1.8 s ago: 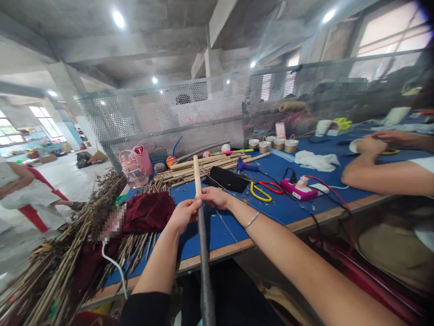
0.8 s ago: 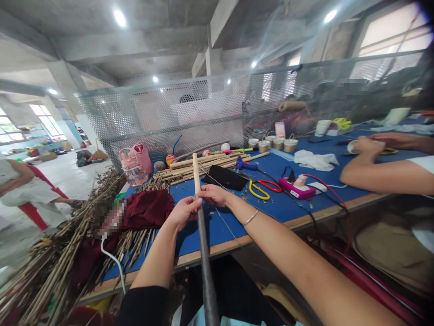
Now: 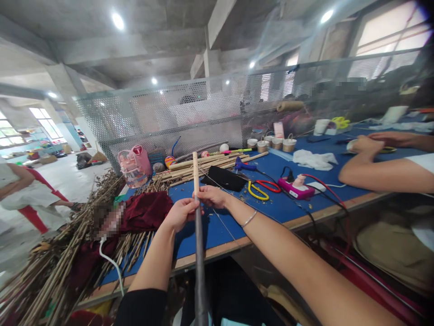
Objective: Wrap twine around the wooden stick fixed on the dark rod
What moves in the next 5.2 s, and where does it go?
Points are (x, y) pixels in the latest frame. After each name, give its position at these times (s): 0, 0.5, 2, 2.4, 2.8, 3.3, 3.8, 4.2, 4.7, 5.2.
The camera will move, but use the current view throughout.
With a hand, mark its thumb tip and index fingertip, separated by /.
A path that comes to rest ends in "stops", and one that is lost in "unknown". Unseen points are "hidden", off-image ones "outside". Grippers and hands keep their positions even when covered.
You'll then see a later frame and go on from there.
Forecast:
thin gray twine: (221, 220) (221, 220) (221, 221) (220, 221) (220, 222) (213, 223) stops
left hand: (201, 202)/(200, 205) (202, 202)/(202, 205) (203, 202)/(199, 201) (200, 198)/(201, 199) (190, 193)/(196, 197) (195, 197)/(198, 204) (193, 198)/(197, 205) (199, 198)/(202, 206) (196, 197)/(200, 204) (194, 198)/(198, 204)
right hand: (196, 194)/(195, 197) (195, 194)/(195, 197) (195, 195)/(197, 198) (194, 196)/(197, 200) (192, 195)/(197, 203) (188, 178)/(195, 163) (193, 146)/(198, 144) (192, 150)/(195, 160) (194, 151)/(193, 159) (203, 160)/(203, 158)

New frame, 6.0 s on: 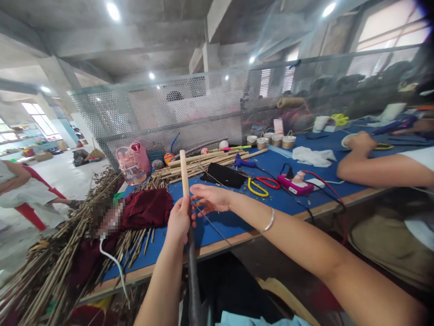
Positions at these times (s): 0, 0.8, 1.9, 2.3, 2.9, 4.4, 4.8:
dark rod with wooden stick: (191, 235) (194, 234) (198, 234) (199, 236) (197, 238) (195, 238) (195, 244)
thin gray twine: (213, 225) (220, 224) (222, 222) (223, 221) (222, 222) (225, 213) (213, 222)
left hand: (191, 195)/(194, 202) (186, 191)/(193, 198) (199, 193)/(197, 201) (201, 195)/(192, 195) (199, 197)/(193, 198) stops
right hand: (189, 191)/(189, 193) (190, 194)/(186, 195) (195, 188)/(196, 193) (193, 191)/(196, 194) (193, 192)/(195, 195) (201, 179)/(204, 188) (188, 188)/(192, 197)

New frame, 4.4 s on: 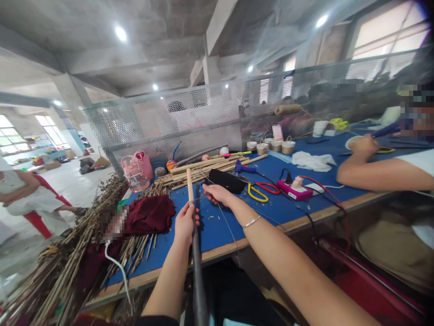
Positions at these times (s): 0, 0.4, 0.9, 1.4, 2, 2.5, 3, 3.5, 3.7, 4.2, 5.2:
dark rod with wooden stick: (196, 244) (196, 250) (197, 249) (196, 244) (199, 239) (202, 245) (200, 240) (198, 237) (199, 233) (199, 234) (203, 242)
thin gray twine: (225, 219) (213, 228) (215, 232) (224, 222) (222, 226) (224, 231) (222, 231) (224, 232) (224, 230) (226, 234) (227, 233)
left hand: (195, 204)/(194, 202) (196, 203)/(196, 201) (197, 204)/(195, 201) (197, 203)/(195, 201) (194, 202)/(199, 204) (199, 206)/(194, 203) (196, 207)/(192, 205) (194, 204)/(193, 205) (199, 202)/(196, 208) (203, 203)/(197, 208) (200, 210)/(202, 209)
right hand: (201, 186)/(204, 194) (189, 195)/(192, 203) (190, 197)/(192, 208) (193, 201)/(198, 204) (193, 198)/(195, 200) (194, 201)/(196, 203) (194, 202)/(193, 204) (193, 202)/(193, 202) (194, 200)/(193, 201) (195, 198)/(197, 202) (196, 202)/(194, 203)

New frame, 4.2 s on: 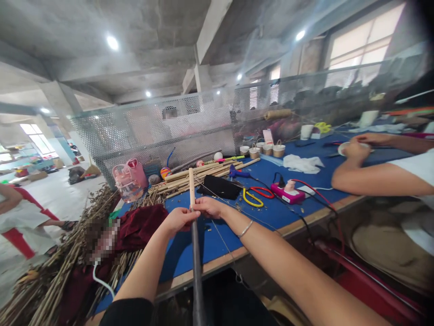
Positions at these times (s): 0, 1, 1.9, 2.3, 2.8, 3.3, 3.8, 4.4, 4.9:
dark rod with wooden stick: (195, 244) (200, 252) (198, 253) (199, 254) (200, 251) (198, 255) (202, 252) (201, 255) (197, 254)

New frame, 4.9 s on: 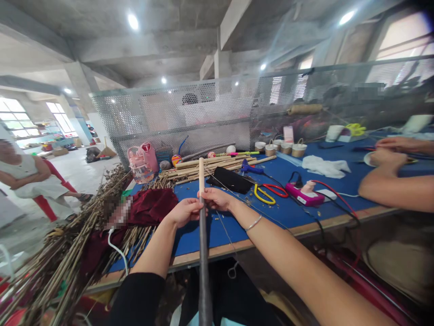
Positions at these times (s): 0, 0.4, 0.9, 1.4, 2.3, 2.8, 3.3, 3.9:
dark rod with wooden stick: (203, 239) (204, 240) (203, 238) (204, 240) (200, 240) (198, 224) (199, 210) (198, 218)
thin gray twine: (227, 233) (225, 231) (225, 230) (226, 231) (225, 229) (216, 228) (214, 223) (213, 223)
blue hot glue gun: (250, 168) (250, 168) (250, 168) (250, 168) (250, 168) (245, 166) (252, 155) (224, 182)
left hand: (206, 205)/(202, 208) (206, 203)/(202, 208) (207, 204)/(203, 208) (206, 204)/(203, 208) (203, 205)/(200, 199) stops
right hand: (199, 195)/(201, 199) (199, 195)/(200, 198) (200, 195)/(200, 198) (199, 195)/(200, 199) (198, 198)/(197, 193) (248, 167)/(249, 164) (250, 160)/(255, 158) (232, 188)/(227, 190)

